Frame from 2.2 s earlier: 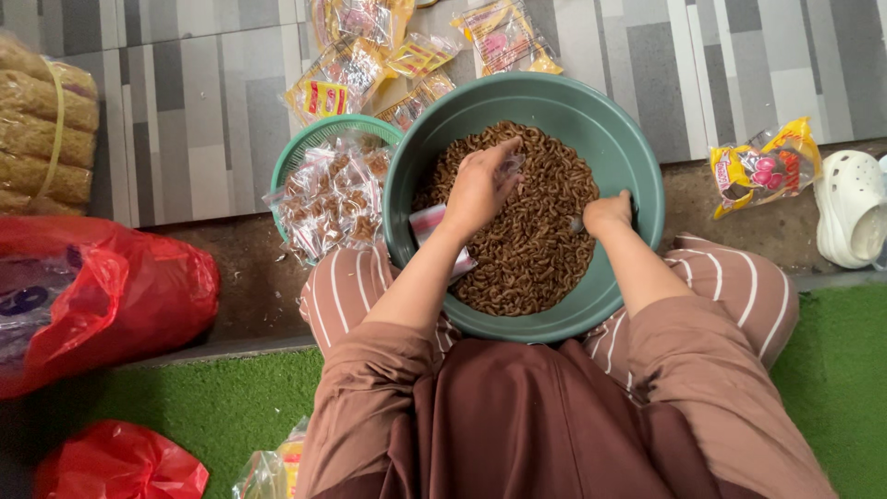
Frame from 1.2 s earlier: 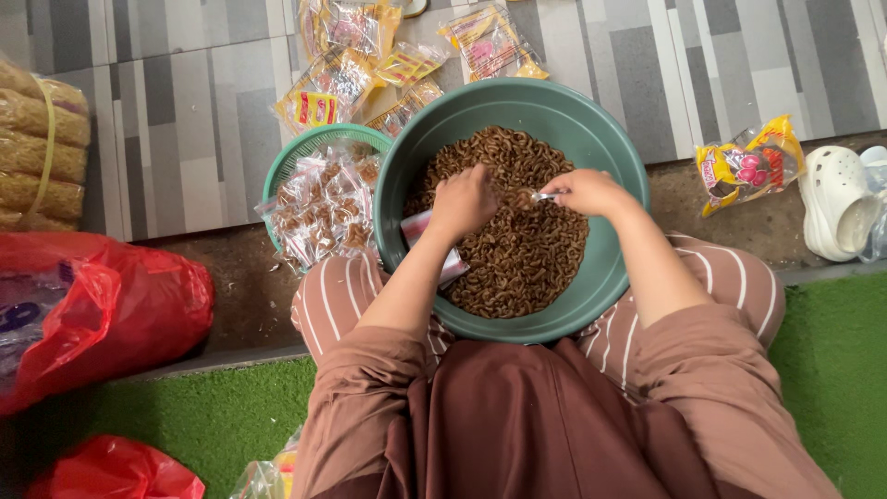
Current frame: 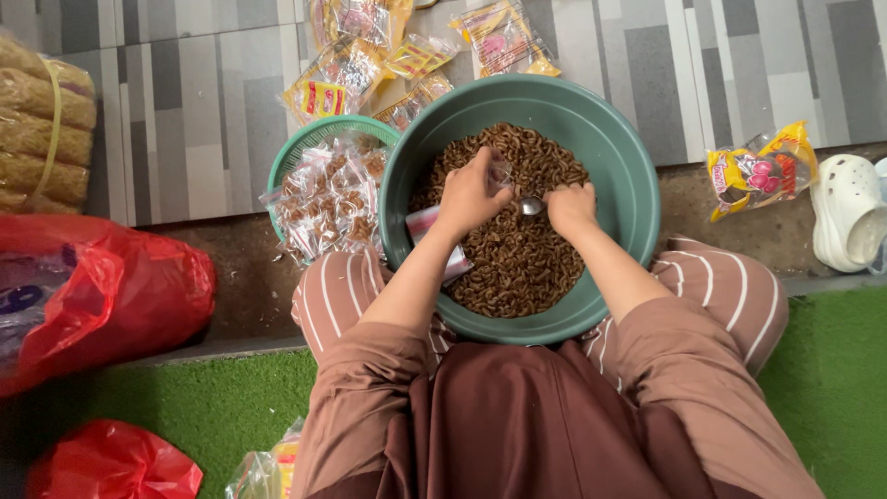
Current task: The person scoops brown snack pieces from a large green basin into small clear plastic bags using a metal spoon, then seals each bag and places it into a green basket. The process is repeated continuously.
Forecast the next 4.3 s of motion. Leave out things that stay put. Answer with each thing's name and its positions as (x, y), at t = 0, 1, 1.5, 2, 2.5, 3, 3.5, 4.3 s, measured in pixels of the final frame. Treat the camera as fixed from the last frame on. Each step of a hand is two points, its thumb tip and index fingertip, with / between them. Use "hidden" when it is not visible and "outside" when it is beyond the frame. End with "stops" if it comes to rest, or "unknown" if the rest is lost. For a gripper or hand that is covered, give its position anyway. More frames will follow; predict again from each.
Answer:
metal spoon: (538, 207) (527, 169) (567, 213) (563, 232) (572, 243) stops
small clear plastic bag: (499, 173) (500, 183) (482, 179) (453, 177) (512, 173) (528, 178) (524, 179) (524, 189)
left hand: (509, 191)/(499, 159) (509, 201)/(498, 158) (469, 156)/(469, 109) (431, 152)/(464, 97) (526, 193)/(507, 129) (520, 183)/(532, 179) (510, 164)/(508, 165) (522, 182)/(520, 184)
right hand: (558, 204)/(548, 204) (562, 175)/(548, 164) (590, 205)/(591, 207) (584, 228)/(587, 232) (515, 196)/(517, 185) (547, 168)/(544, 166) (546, 170)/(550, 159) (532, 187)/(538, 184)

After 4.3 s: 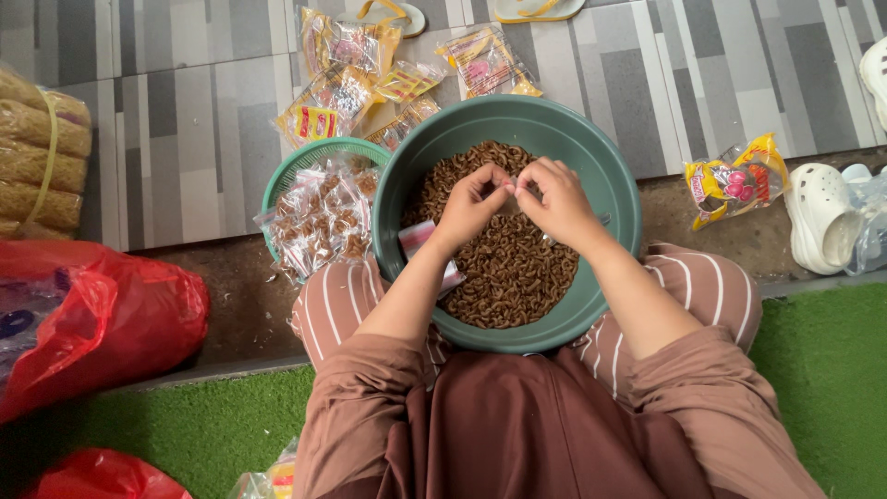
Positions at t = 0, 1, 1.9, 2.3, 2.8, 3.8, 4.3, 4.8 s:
metal spoon: (550, 238) (550, 238) (550, 238) (550, 238) (550, 238) (550, 238) (550, 238) (583, 206)
small clear plastic bag: (511, 195) (479, 172) (357, 172) hidden hidden hidden hidden hidden
small clear plastic bag: hidden hidden hidden (468, 223) (515, 228) (505, 253) (511, 248) (476, 243)
left hand: (509, 189)/(507, 190) (462, 155)/(463, 158) (373, 166)/(355, 151) (447, 223)/(441, 180) (486, 228)/(485, 229) (503, 259)/(498, 257) (509, 271)/(506, 246) (492, 249)/(482, 234)
right hand: (519, 192)/(524, 189) (520, 184)/(532, 184) (457, 247)/(466, 247) (478, 224)/(472, 221) (535, 215)/(533, 196) (515, 245)/(518, 246) (513, 256)/(507, 248) (548, 214)/(546, 198)

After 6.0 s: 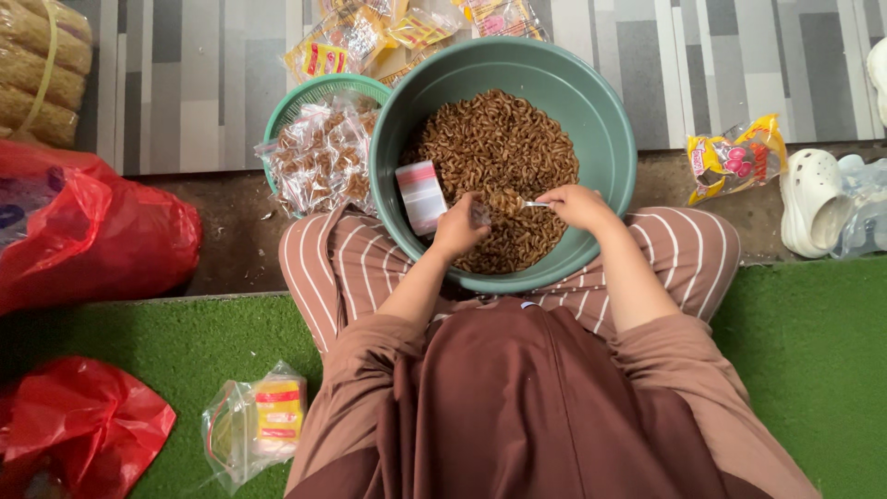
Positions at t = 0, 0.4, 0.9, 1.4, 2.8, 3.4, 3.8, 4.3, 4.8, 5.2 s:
metal spoon: (534, 204) (508, 204) (535, 212) hidden hidden hidden hidden hidden hidden hidden
small clear plastic bag: (480, 213) (487, 214) (473, 201) (484, 208) (498, 192) (496, 197) (499, 204) (503, 214) (516, 206) (514, 208)
left hand: (486, 230)/(479, 194) (490, 230)/(489, 193) (490, 213)/(474, 178) (498, 222)/(483, 174) (485, 211)/(488, 213) (490, 215)/(493, 218) (483, 206)/(495, 221) (490, 215)/(500, 229) (495, 222)/(499, 224) (497, 233)/(495, 229)
right hand: (551, 205)/(540, 202) (541, 204)/(522, 203) (564, 212)/(560, 211) (515, 202)/(519, 176) (500, 218)/(497, 218) (502, 212)/(496, 214) (500, 216)/(497, 217) (499, 215)/(494, 213) (522, 196)/(509, 203) (526, 192)/(511, 198)

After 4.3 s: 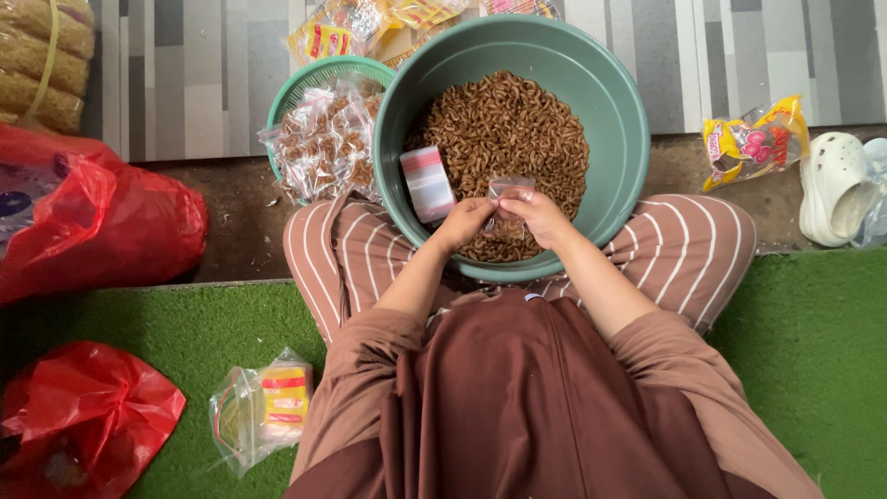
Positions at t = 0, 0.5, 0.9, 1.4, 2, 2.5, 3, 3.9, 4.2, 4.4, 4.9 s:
small clear plastic bag: (509, 200) (522, 191) (520, 194) (503, 203) (501, 210) (496, 204) (497, 209) (385, 118) (331, 111) hidden hidden
left hand: (496, 201)/(505, 215) (500, 209)/(505, 211) (502, 219)/(501, 216) (498, 211)/(497, 199) (490, 198)/(491, 202) (487, 197)/(486, 199) (494, 206)/(492, 205) (365, 116)/(360, 108) (345, 112)/(336, 104) (412, 150)/(414, 144) (413, 154)/(411, 156)
right hand: (504, 201)/(499, 199) (528, 181)/(515, 188) (533, 177)/(517, 183) (513, 194)/(503, 200) (518, 193)/(508, 197) (507, 201)/(509, 199) (501, 208)/(503, 204) (514, 185)/(519, 176) (510, 192)/(514, 177) (508, 196)/(511, 182) (506, 200)/(508, 186)

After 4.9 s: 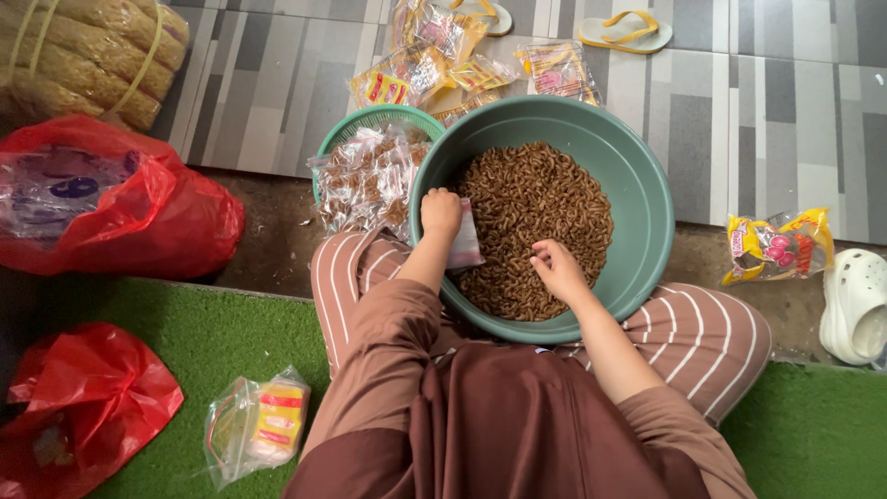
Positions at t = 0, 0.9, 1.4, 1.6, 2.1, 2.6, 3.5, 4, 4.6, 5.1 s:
metal spoon: hidden hidden hidden hidden hidden (573, 289) (551, 270) (559, 265) (555, 251) (585, 246)
small clear plastic bag: (464, 222) (523, 244) (516, 249) (520, 250) (525, 249) (509, 240) (503, 236) (505, 236) (531, 253) (526, 249)
left hand: (452, 202)/(449, 203) (515, 252)/(517, 256) (525, 263)/(519, 262) (526, 260)/(523, 259) (535, 269)/(535, 264) (522, 250)/(511, 236) (518, 239)/(506, 229) (517, 242)/(505, 227) (536, 270)/(536, 235) (537, 262)/(528, 232)
right hand: (532, 260)/(535, 247) (526, 261)/(526, 247) (523, 268)/(525, 261) (528, 260)/(532, 263) (541, 258)/(527, 242) (558, 264)/(564, 261) (568, 278)/(546, 272) (579, 270)/(562, 264) (579, 256)/(562, 251) (612, 251)/(599, 245)

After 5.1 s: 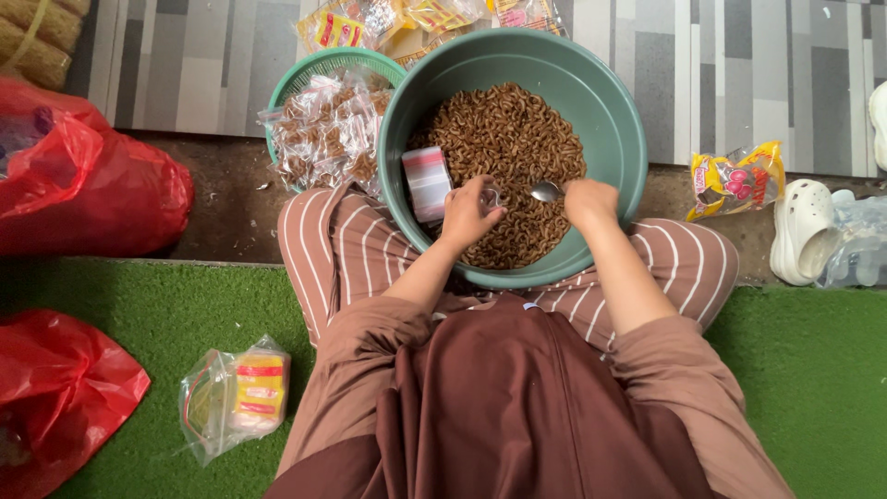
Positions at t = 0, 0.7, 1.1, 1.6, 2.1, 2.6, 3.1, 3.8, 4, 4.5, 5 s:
metal spoon: (552, 193) (588, 213) stops
small clear plastic bag: (491, 200) (496, 200) (515, 191) (511, 198) (508, 202) (502, 205) (498, 196) (346, 42) hidden hidden hidden
small clear plastic bag: hidden hidden hidden hidden hidden hidden hidden hidden hidden (441, 178) (457, 140)
left hand: (502, 213)/(491, 181) (508, 216)/(498, 171) (494, 187)/(513, 190) (499, 197)/(504, 195) (498, 195)/(497, 194) (501, 199)/(501, 200) (487, 184)/(488, 185) (347, 55)/(332, 36) (414, 89)/(404, 72) (429, 144)/(429, 140) (438, 140)/(431, 139)
right hand: (577, 197)/(564, 191) (511, 209)/(512, 190) (533, 178)/(531, 178) (527, 190)/(527, 186) (519, 196)/(519, 184) (507, 204)/(512, 201) (514, 202)/(524, 203) (519, 202)/(521, 194) (517, 205)/(520, 196) (515, 212)/(517, 204) (513, 213)/(514, 204)

